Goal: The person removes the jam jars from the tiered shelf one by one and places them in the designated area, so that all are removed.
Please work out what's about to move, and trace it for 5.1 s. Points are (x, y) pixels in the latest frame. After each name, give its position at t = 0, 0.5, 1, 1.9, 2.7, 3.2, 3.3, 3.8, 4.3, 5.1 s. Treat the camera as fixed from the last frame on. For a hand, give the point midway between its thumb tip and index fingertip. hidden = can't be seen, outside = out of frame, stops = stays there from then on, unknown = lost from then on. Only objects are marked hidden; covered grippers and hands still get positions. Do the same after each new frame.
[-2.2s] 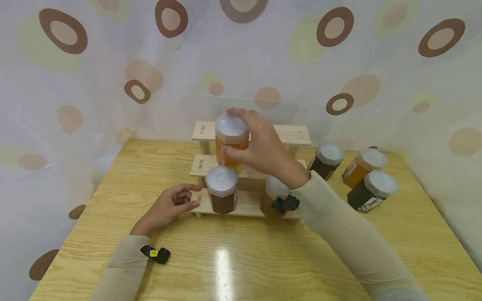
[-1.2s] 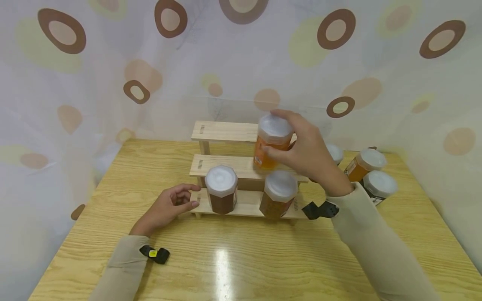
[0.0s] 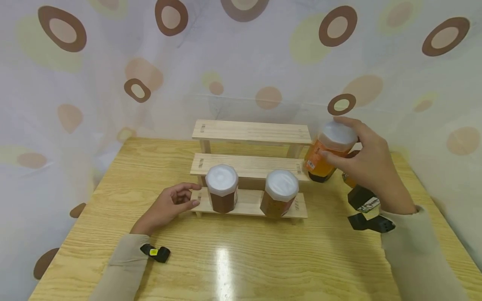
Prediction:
orange jam jar with orange label: (329, 149) (346, 154) (344, 164) (329, 182) stops
right hand: (329, 138) (348, 142) (346, 155) (333, 173) (334, 175) (337, 175) (338, 173) (343, 170) (316, 178) (284, 186)

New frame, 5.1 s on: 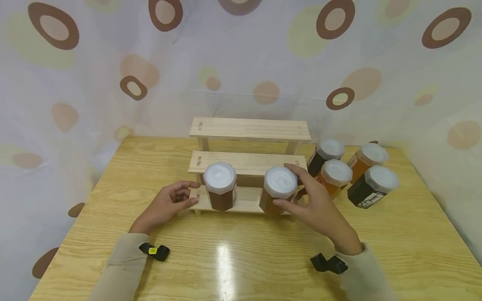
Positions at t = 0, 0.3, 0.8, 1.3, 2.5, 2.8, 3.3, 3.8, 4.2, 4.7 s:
amber jam jar: (278, 191) (278, 190) (277, 190) (283, 185) (342, 193) (361, 197) (386, 204) (395, 210) (385, 214) (383, 217)
right hand: (283, 183) (280, 181) (277, 181) (283, 176) (343, 183) (362, 187) (388, 195) (396, 201) (387, 204) (386, 207)

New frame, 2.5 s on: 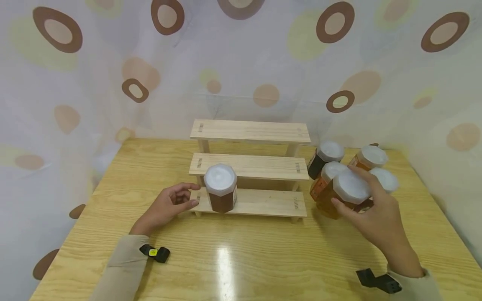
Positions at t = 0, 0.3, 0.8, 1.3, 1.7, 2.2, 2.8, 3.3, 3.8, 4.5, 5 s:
amber jam jar: (342, 195) (361, 199) (386, 206) (395, 211) (385, 215) (384, 218) stops
right hand: (343, 185) (362, 189) (388, 197) (397, 203) (387, 206) (386, 209) (389, 205) (390, 198) (367, 192) (288, 181) (254, 182)

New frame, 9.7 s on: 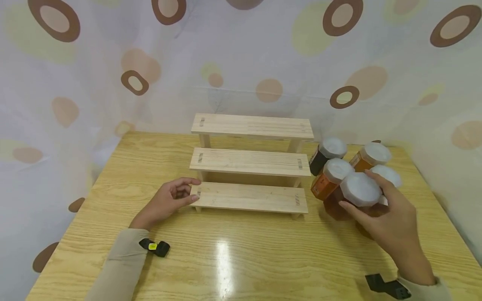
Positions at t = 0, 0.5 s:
dark red-brown jam jar: (352, 196) (342, 205)
right hand: (355, 189) (346, 198)

